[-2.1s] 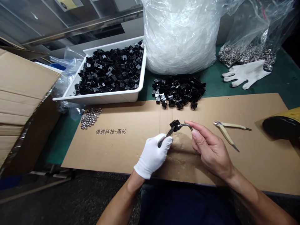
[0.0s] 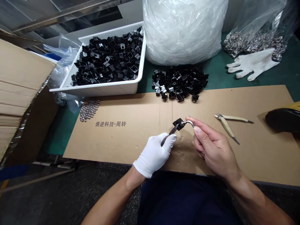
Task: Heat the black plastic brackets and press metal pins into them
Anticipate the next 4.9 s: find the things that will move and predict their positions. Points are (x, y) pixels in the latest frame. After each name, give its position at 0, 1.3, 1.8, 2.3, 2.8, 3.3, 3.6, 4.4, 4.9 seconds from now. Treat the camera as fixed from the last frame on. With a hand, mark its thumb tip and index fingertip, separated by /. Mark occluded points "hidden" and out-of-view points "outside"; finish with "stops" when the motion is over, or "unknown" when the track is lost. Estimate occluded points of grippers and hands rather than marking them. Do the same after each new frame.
red and black pliers: (170, 134) (166, 136) (155, 134) (123, 139) (88, 144) (92, 144) (87, 140) (101, 98) (108, 95)
black plastic bracket: (179, 124) (178, 129) (164, 125) (127, 131) (85, 137) (89, 137) (82, 133) hidden hidden
bent metal hex key: (192, 124) (194, 128) (189, 129) (136, 122) (100, 114) (89, 113) (109, 118) (171, 117) (172, 121)
small metal pin: (183, 123) (186, 130) (180, 129) (128, 122) (96, 115) hidden hidden hidden hidden
left hand: (174, 135)/(169, 148) (170, 138)/(161, 143) (159, 136)/(154, 142) unknown
right hand: (195, 129)/(187, 119) (197, 130)/(187, 126) (190, 130)/(183, 130) (134, 119)/(135, 125) (94, 115)/(100, 115) (86, 116)/(93, 114) (110, 120)/(113, 121) (176, 121)/(171, 120) (174, 124)/(171, 123)

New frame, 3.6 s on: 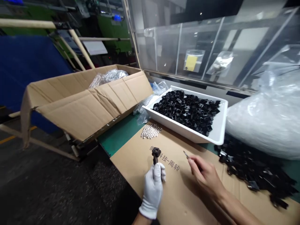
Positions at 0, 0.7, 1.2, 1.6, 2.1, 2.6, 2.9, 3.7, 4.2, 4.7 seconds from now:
red and black pliers: (156, 161) (185, 134) (183, 131) (200, 148) (247, 188) (217, 168) (211, 156) (215, 158) (238, 183) (251, 198)
bent metal hex key: (187, 157) (237, 196) (233, 199) (236, 196) (251, 182) (250, 189) (250, 191) (247, 191) (257, 204) (255, 197)
black plastic bracket with pin: (230, 156) (230, 156) (230, 156) (230, 156) (230, 156) (230, 156) (230, 156) (230, 159) (262, 179) (272, 191)
left hand: (159, 164)/(165, 169) (188, 122)/(185, 124) (190, 139)/(177, 131) (208, 149)/(198, 152) (235, 172)/(257, 203) (223, 183)/(218, 175) (210, 164)/(206, 151) (212, 161)/(209, 160) (244, 189)/(236, 195) (262, 205)/(253, 210)
right hand: (190, 161)/(187, 161) (268, 220)/(252, 208) (257, 217)/(245, 209) (263, 215)/(250, 210) (269, 189)/(266, 188) (263, 199)/(257, 195) (264, 200)/(256, 195) (266, 202)/(256, 195) (288, 224)/(278, 208) unknown

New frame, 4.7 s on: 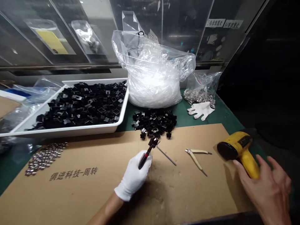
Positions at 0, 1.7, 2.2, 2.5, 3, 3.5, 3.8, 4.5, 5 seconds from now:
red and black pliers: (146, 156) (143, 165) (131, 168) (131, 172) (132, 171) (132, 169) (134, 165) (134, 167) (135, 168)
black plastic bracket with pin: (153, 142) (152, 150) (143, 156) (143, 164) (144, 162) (143, 160) (144, 157) (144, 159) (146, 160)
yellow heat gun: (238, 146) hidden (201, 153) (199, 154) (197, 154) (196, 150) (197, 148) (197, 153) (196, 153)
left hand: (151, 156)/(148, 164) (145, 165)/(146, 167) (138, 173)/(140, 174) (138, 181)/(140, 185) (138, 179)/(140, 183) (137, 176)/(139, 183) (139, 173)/(140, 181) (137, 177)/(142, 180) (139, 178)/(143, 181)

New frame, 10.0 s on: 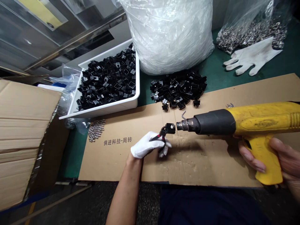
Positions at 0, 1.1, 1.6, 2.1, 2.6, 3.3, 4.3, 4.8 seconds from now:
red and black pliers: (160, 136) (161, 136) (162, 137) (162, 136) (161, 130) (174, 131) stops
black plastic bracket with pin: (170, 128) (171, 129) (173, 129) (173, 129) (168, 118) (174, 117) stops
yellow heat gun: (242, 120) (244, 119) (245, 119) (245, 119) (245, 119) (250, 114) (246, 115) (245, 115)
left hand: (165, 144)/(170, 147) (166, 144)/(171, 147) (167, 145)/(171, 147) (167, 145)/(172, 147) (168, 135)/(172, 139) (178, 133)/(171, 133) (178, 133)/(170, 132) (176, 133)/(168, 131)

